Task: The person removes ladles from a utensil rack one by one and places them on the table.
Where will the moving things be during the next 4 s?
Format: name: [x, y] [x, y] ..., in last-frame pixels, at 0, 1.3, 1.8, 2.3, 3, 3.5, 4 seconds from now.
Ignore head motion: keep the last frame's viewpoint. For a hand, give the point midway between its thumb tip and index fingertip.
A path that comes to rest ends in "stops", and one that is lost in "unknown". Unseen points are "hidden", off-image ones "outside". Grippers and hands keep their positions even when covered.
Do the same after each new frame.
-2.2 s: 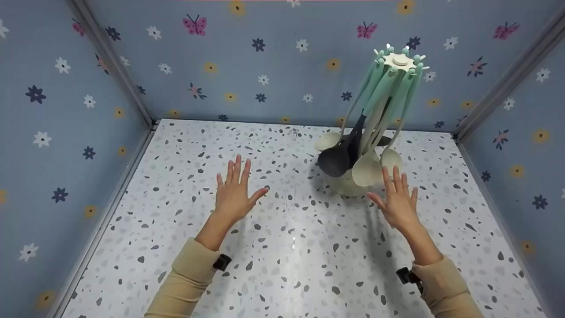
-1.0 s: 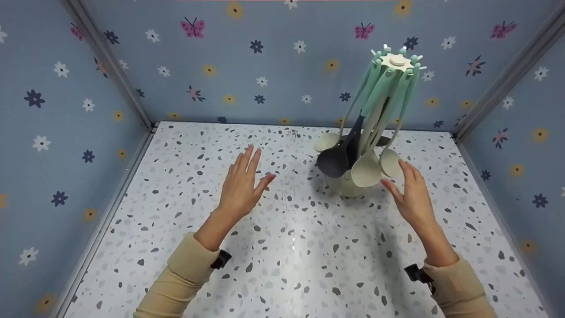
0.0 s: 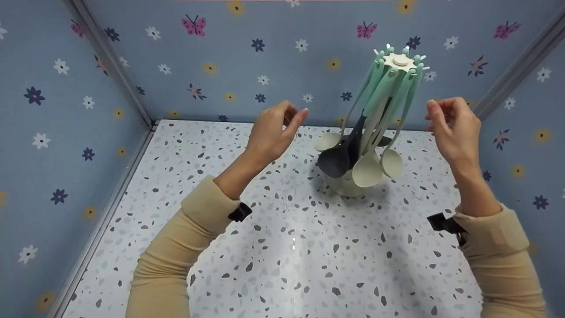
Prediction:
cream utensil rack: [374, 119] [374, 119] [375, 120] [374, 120] [373, 121] [357, 125] [347, 128]
black ladle with mint handle: [358, 126] [358, 126] [358, 126] [358, 126] [356, 128] [340, 133] [329, 136]
left hand: [298, 112] [360, 59] [369, 61] [368, 60] [364, 62] [350, 61] [332, 67]
right hand: [424, 102] [419, 65] [415, 67] [417, 69] [414, 69] [399, 71] [382, 74]

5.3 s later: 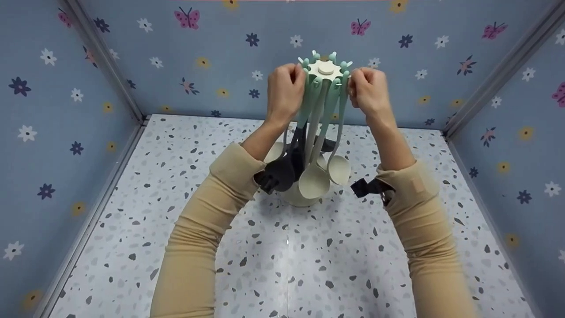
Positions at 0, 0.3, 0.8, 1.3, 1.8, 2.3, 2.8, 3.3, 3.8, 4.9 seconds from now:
black ladle with mint handle: [298, 137] [292, 136] [292, 138] [292, 137] [292, 137] [292, 137] [292, 137] [291, 139] [291, 139] [274, 140]
left hand: [293, 72] [287, 72] [286, 74] [290, 73] [284, 86] [279, 111] [284, 136] [285, 144] [283, 145] [266, 149]
right hand: [345, 77] [340, 78] [340, 78] [341, 76] [333, 71] stops

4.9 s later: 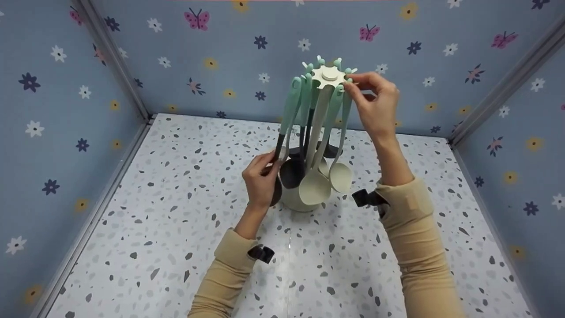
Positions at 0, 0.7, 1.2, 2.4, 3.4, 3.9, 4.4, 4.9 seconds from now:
black ladle with mint handle: [280, 143] [258, 155] [254, 171] [261, 193] [262, 192] [264, 198] stops
left hand: [271, 152] [252, 168] [246, 183] [250, 201] [253, 196] [265, 180] [281, 161] [293, 144]

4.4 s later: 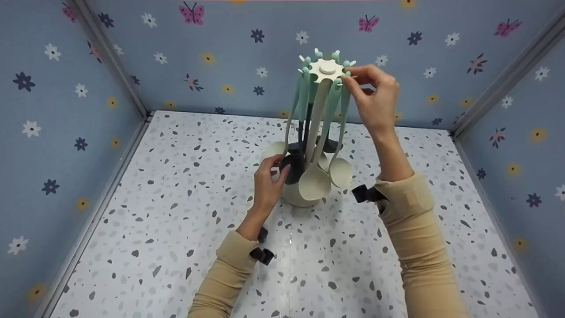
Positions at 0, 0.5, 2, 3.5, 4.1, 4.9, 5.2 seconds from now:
black ladle with mint handle: [301, 133] [301, 133] [299, 131] [250, 140] [236, 156] [235, 179] [235, 183]
left hand: [280, 157] [292, 140] [294, 136] [248, 148] [232, 160] [228, 183] [228, 189]

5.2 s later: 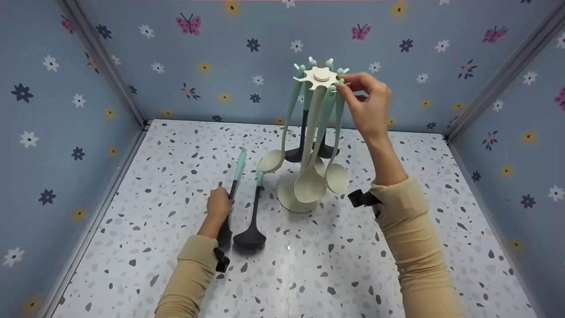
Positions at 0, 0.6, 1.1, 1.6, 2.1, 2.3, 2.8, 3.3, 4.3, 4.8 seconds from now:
black ladle with mint handle: [233, 190] [233, 195] [234, 194] [233, 195] [230, 203] stops
cream ladle with mint handle: [285, 129] [285, 129] [285, 129] [285, 129] [285, 129] [285, 129] [285, 129] [285, 129] [286, 129] [275, 121]
left hand: [225, 196] [224, 198] [224, 196] [224, 198] [231, 177] [238, 168] [261, 148] [274, 135] [281, 130] [270, 128]

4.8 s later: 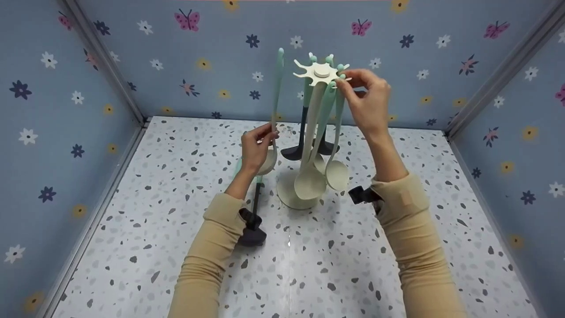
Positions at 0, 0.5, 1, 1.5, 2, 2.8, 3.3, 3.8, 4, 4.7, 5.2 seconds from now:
cream ladle with mint handle: [275, 117] [241, 128] [218, 148] [205, 169] [205, 184] [208, 192] stops
left hand: [270, 124] [239, 132] [214, 151] [201, 171] [198, 184] [198, 196] [196, 193] [202, 192] [208, 188] [249, 171] [282, 164]

